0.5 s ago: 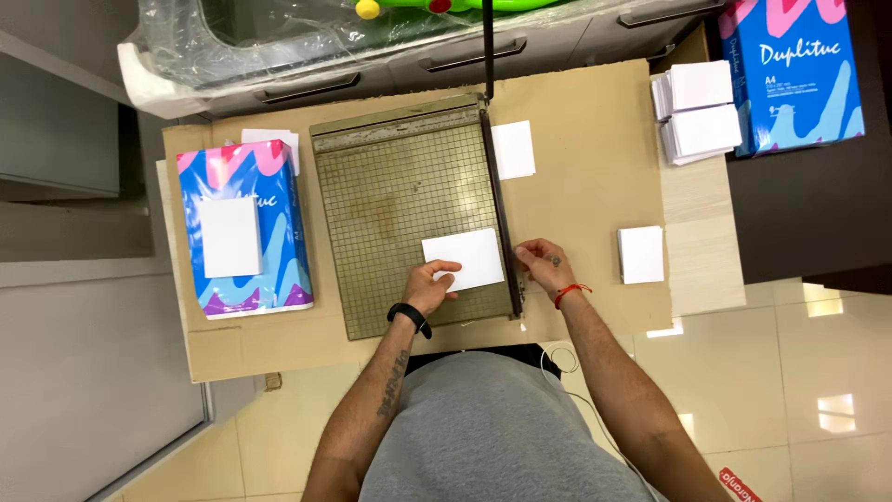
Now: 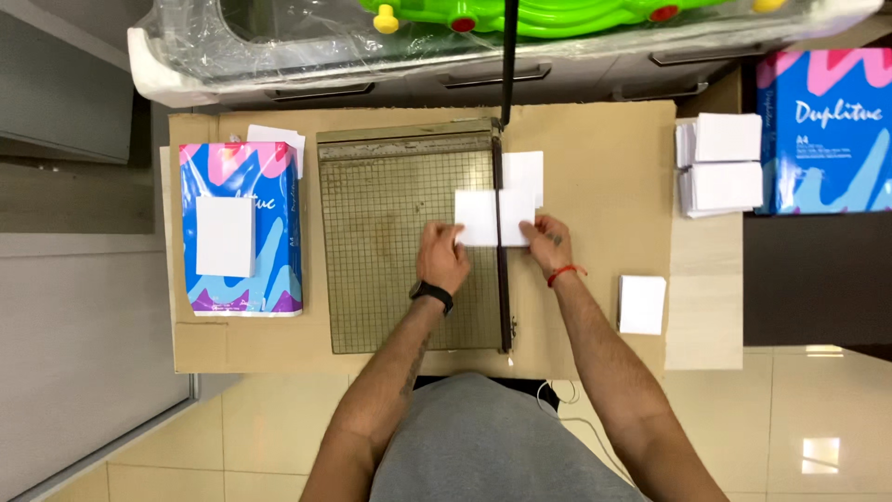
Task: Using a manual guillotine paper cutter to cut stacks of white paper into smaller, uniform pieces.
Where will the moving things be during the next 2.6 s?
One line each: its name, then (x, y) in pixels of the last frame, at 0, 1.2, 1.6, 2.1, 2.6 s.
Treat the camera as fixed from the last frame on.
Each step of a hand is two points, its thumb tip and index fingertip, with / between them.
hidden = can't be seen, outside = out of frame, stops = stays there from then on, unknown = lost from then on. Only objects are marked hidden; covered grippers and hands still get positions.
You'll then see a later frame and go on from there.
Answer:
white paper stack: (495, 218) (515, 181) (510, 178) (507, 170) (506, 177)
left hand: (458, 245)/(462, 228) (484, 199)/(480, 174) (484, 198)/(488, 170) (488, 190)/(491, 162) (494, 191)/(496, 160)
right hand: (522, 224)/(524, 228) (533, 180)/(538, 186) (566, 201)/(573, 216) (620, 78)/(631, 67) outside

